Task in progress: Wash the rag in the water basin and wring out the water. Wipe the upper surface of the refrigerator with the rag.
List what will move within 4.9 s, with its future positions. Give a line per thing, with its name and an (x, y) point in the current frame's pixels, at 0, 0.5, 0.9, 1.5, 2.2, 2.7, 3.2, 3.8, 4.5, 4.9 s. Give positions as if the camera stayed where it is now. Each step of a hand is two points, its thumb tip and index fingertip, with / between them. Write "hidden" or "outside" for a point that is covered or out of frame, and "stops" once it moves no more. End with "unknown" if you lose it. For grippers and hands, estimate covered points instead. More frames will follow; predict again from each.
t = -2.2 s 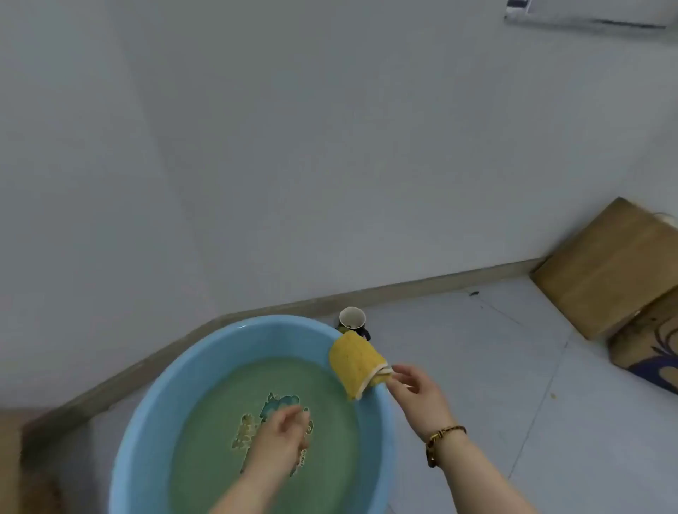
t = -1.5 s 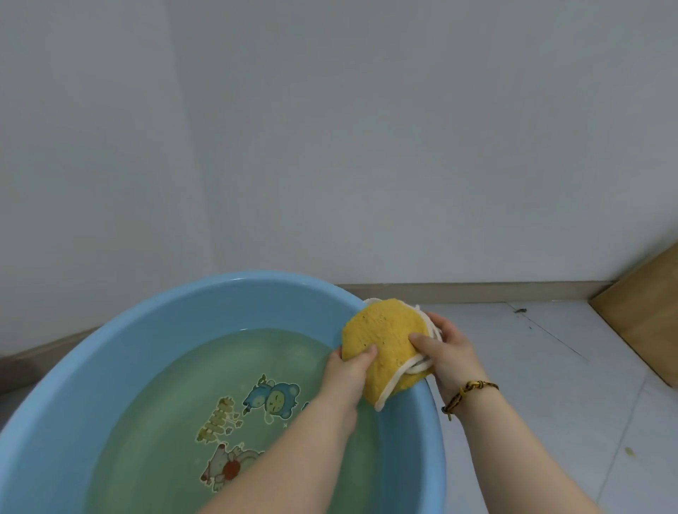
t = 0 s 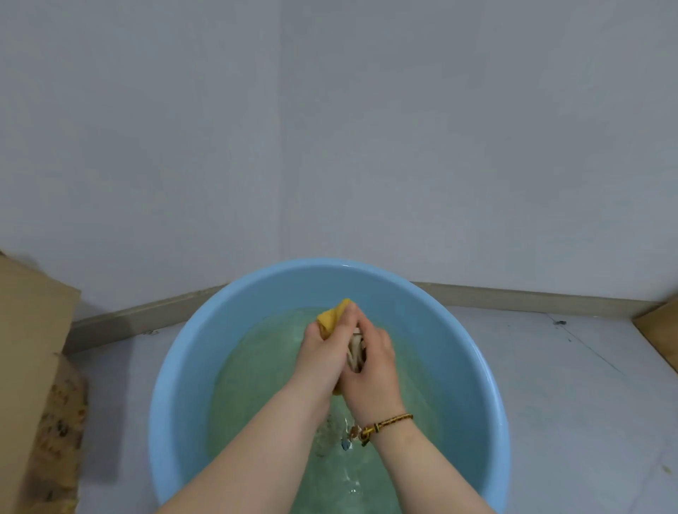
yellow rag with white trim: (341, 334) (372, 339) (340, 351) (345, 381) (355, 384) (358, 355) hidden hidden hidden hidden
left hand: (354, 305)/(351, 318) (356, 320)/(374, 328) (357, 319)/(346, 324) (369, 333)/(352, 356) (343, 389)/(343, 365) (370, 373)/(358, 339) unknown
right hand: (331, 348)/(337, 312) (329, 365)/(360, 322) (344, 383)/(350, 352) (336, 394)/(341, 396) (372, 369)/(357, 354) (372, 351)/(360, 325) unknown

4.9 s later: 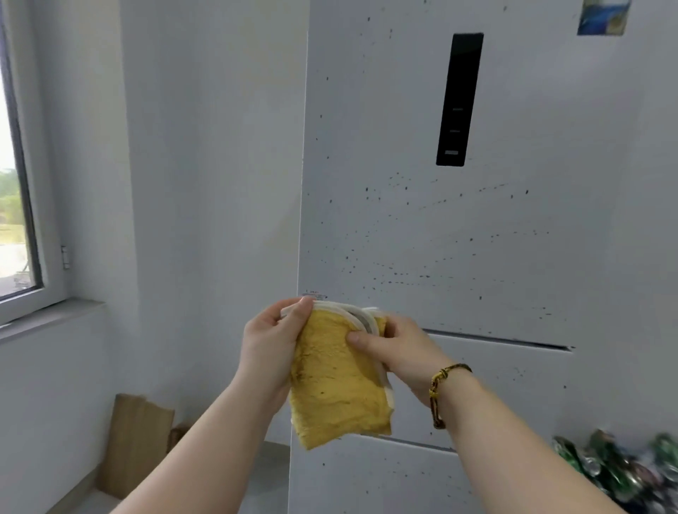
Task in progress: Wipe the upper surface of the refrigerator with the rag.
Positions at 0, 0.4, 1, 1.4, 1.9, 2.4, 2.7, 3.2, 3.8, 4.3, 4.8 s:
yellow rag with white trim: (338, 373) (344, 254) (382, 73) (383, 79) outside outside outside (349, 29) (354, 33) (348, 34) outside
left hand: (310, 295)/(317, 296) (333, 225)/(335, 229) (316, 123)/(297, 98) (312, 105)/(299, 83) (318, 106)/(302, 77) (327, 110)/(304, 77) (328, 112)/(306, 79) (329, 109)/(307, 80) (323, 115)/(305, 82) (320, 122)/(286, 82) (379, 126)/(381, 97)
right hand: (338, 333)/(338, 326) (356, 230)/(352, 225) (386, 42)/(391, 20) (360, 78)/(375, 60) outside outside (327, 7)/outside (341, 40)/(330, 13) (346, 52)/(338, 23) (336, 51)/(334, 23) (418, 4)/outside

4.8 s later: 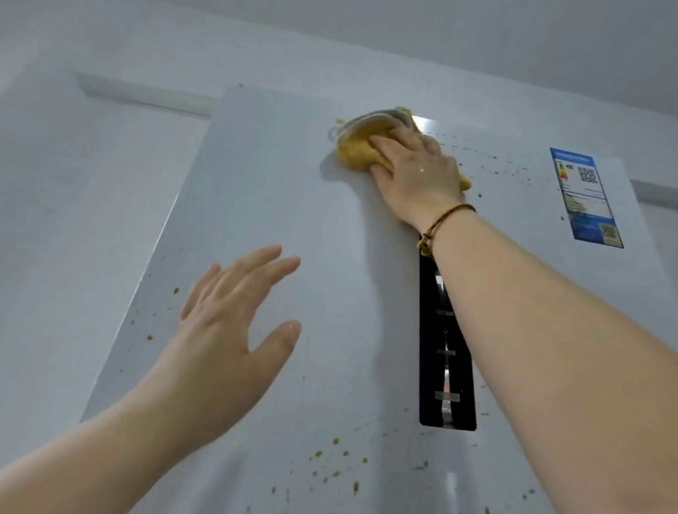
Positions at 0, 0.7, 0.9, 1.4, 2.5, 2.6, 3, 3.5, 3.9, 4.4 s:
yellow rag with white trim: (392, 150) (379, 233) (431, 176) (488, 162) (365, 159) (391, 145) (428, 163) (532, 235) (584, 182) (613, 216)
left hand: (311, 328)/(318, 264) (427, 354)/(369, 272) (421, 344)/(366, 267) (391, 330)/(354, 301) (399, 323)/(347, 299) (396, 324)/(346, 300) (389, 323)/(341, 302) (388, 338)/(346, 297) (564, 343)/(529, 314) (601, 364)/(542, 342)
right hand: (371, 161)/(368, 135) (371, 248)/(338, 226) (416, 182)/(395, 160) (462, 168)/(451, 141) (361, 169)/(337, 142) (383, 153)/(363, 129) (410, 175)/(397, 144) (510, 263)/(488, 227) (569, 187)/(561, 157) (606, 228)/(577, 202)

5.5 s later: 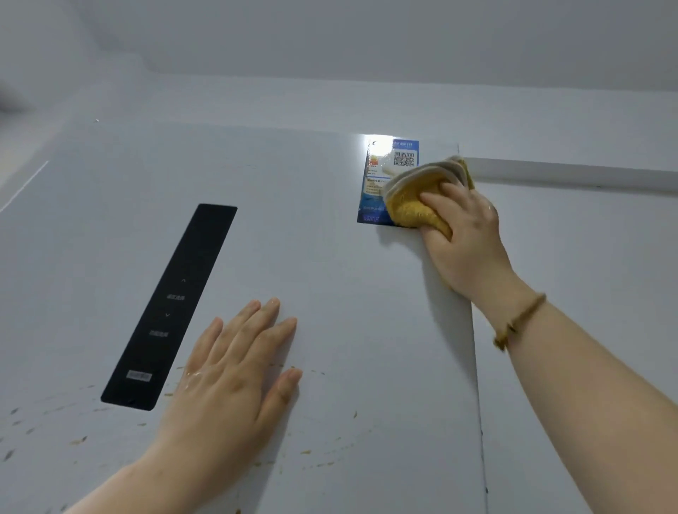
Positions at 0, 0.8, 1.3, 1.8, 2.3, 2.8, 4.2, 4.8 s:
yellow rag with white trim: (432, 198) (423, 276) (420, 316) (342, 405) outside outside (88, 375) (22, 369)
left hand: (295, 347)/(292, 323) (258, 369)/(292, 286) (175, 381)/(230, 304) (26, 390)/(48, 330) (7, 396)/(39, 339) outside/(32, 339) outside outside
right hand: (422, 218)/(413, 188) (392, 303)/(394, 263) (377, 351)/(396, 306) (301, 425)/(320, 382) outside outside (37, 409)/(73, 374) outside/(16, 356)

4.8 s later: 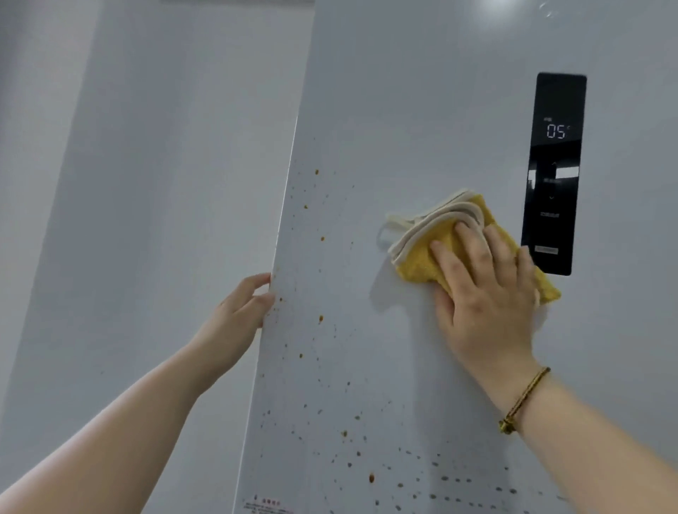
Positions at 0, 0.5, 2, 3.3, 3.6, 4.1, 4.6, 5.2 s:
yellow rag with white trim: (461, 246) (441, 210) (310, 279) (320, 370) (291, 498) (315, 501) (365, 437) (491, 473)
left hand: (277, 288)/(290, 272) (272, 305)/(282, 281) (226, 360)/(262, 364) (238, 366)/(268, 343) (240, 369)/(273, 341) (262, 381)/(275, 336) (265, 392)/(270, 328) (366, 464)/(370, 392)
right hand: (435, 271)/(439, 236) (427, 235)/(418, 206) (302, 302)/(289, 289) (307, 387)/(291, 365) outside/(263, 501) (307, 513)/(287, 497) (358, 471)/(331, 439) (485, 497)/(450, 466)

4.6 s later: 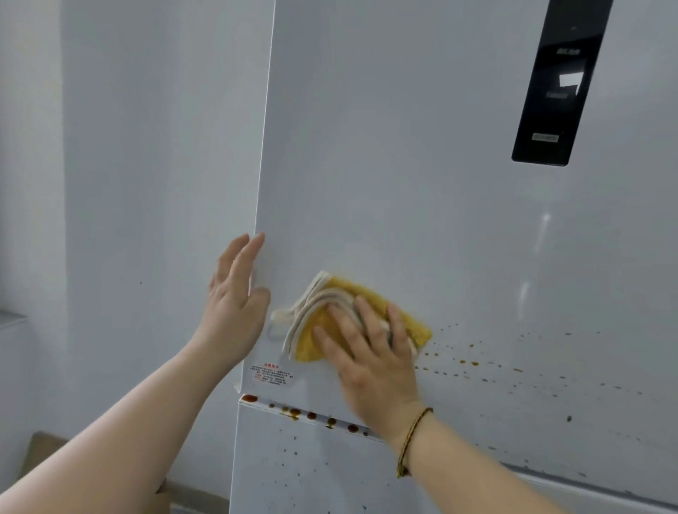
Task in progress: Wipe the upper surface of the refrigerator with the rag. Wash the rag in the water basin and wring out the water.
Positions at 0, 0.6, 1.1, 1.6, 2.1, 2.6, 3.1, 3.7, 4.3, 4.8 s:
yellow rag with white trim: (350, 321) (458, 350) (587, 292) (634, 340) (657, 433) outside outside outside hidden hidden
left hand: (258, 279)/(261, 225) (346, 338)/(356, 284) (385, 339)/(395, 287) (477, 360)/(486, 311) (591, 339)/(547, 287) (601, 325)/(546, 278) (651, 469)/outside outside unknown
right hand: (343, 347)/(319, 321) (449, 368)/(422, 344) (577, 307)/(556, 278) (633, 352)/(599, 334) (656, 432)/(618, 409) outside outside outside unknown

